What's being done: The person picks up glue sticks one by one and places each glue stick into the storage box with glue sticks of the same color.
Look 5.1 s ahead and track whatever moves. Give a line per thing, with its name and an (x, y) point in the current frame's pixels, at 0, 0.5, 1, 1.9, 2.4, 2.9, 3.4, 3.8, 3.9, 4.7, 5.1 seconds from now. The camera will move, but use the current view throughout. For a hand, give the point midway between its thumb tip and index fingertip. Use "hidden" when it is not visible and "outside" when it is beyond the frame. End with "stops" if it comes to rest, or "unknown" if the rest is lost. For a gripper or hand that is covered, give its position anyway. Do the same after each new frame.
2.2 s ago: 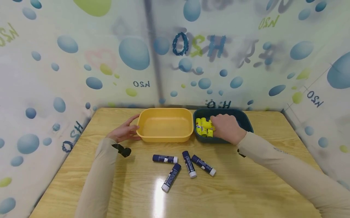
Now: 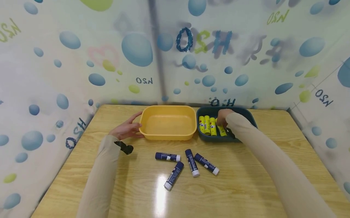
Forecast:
left hand: (139, 119) (139, 119) (137, 118) (131, 127) (136, 138) (146, 146) (160, 153) (168, 158) stops
right hand: (217, 124) (215, 124) (211, 124) (212, 130) (227, 128) (243, 126) (254, 123) (251, 121) stops

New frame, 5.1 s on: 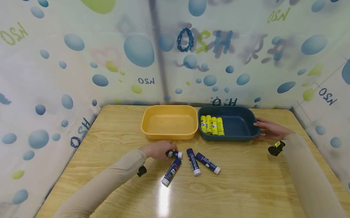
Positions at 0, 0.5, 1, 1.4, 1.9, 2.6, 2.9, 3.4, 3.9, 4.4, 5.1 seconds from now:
navy glue stick with white end: (172, 154) (173, 153) (172, 153) (174, 150) (179, 142) (180, 128) (178, 123) (179, 118) (184, 123) (188, 128) (190, 122)
left hand: (170, 157) (171, 156) (171, 155) (171, 153) (177, 144) (177, 130) (175, 125) (176, 119) unknown

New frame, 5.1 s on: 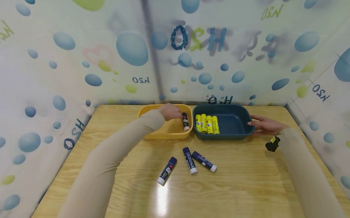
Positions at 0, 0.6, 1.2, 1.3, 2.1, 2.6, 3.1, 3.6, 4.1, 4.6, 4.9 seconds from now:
navy glue stick with white end: (167, 171) (167, 171) (167, 171) (167, 171) (167, 171) (163, 176) (167, 177) (171, 173) (176, 148) (174, 127) (175, 124)
left hand: (172, 117) (168, 116) (169, 130) (169, 135) (168, 162) (165, 171) (168, 173) (168, 168) (172, 144) (170, 125) (170, 122)

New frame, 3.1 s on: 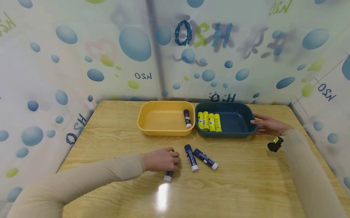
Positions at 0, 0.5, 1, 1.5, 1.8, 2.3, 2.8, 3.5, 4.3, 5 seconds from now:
navy glue stick with white end: (169, 174) (173, 170) (178, 146) (177, 125) (178, 122) (180, 122) (183, 122) (181, 124) (183, 118) (183, 118)
left hand: (169, 170) (170, 165) (174, 142) (172, 122) (172, 119) (175, 119) (178, 120) (179, 122) (174, 117) (182, 129)

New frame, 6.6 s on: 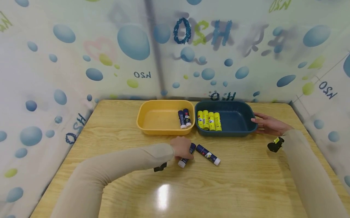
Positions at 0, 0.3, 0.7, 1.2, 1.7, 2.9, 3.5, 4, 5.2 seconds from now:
navy glue stick with white end: (187, 156) (186, 155) (184, 154) (181, 135) (175, 116) (173, 112) (173, 117) (177, 120) (178, 119)
left hand: (187, 157) (185, 156) (183, 155) (179, 137) (174, 118) (171, 113) (172, 115) (174, 116) (192, 109)

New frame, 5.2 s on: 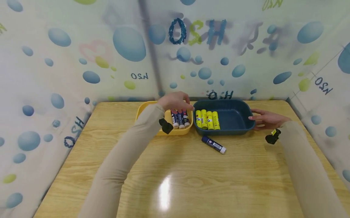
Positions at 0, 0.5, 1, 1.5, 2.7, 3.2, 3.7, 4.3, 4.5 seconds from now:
navy glue stick with white end: (214, 145) (214, 145) (214, 145) (218, 146) (218, 150) (212, 152) (207, 153) (200, 141) (195, 134)
left hand: (189, 108) (201, 121) (212, 139) (217, 149) (215, 150) (208, 153) (203, 154) (196, 144) (191, 137)

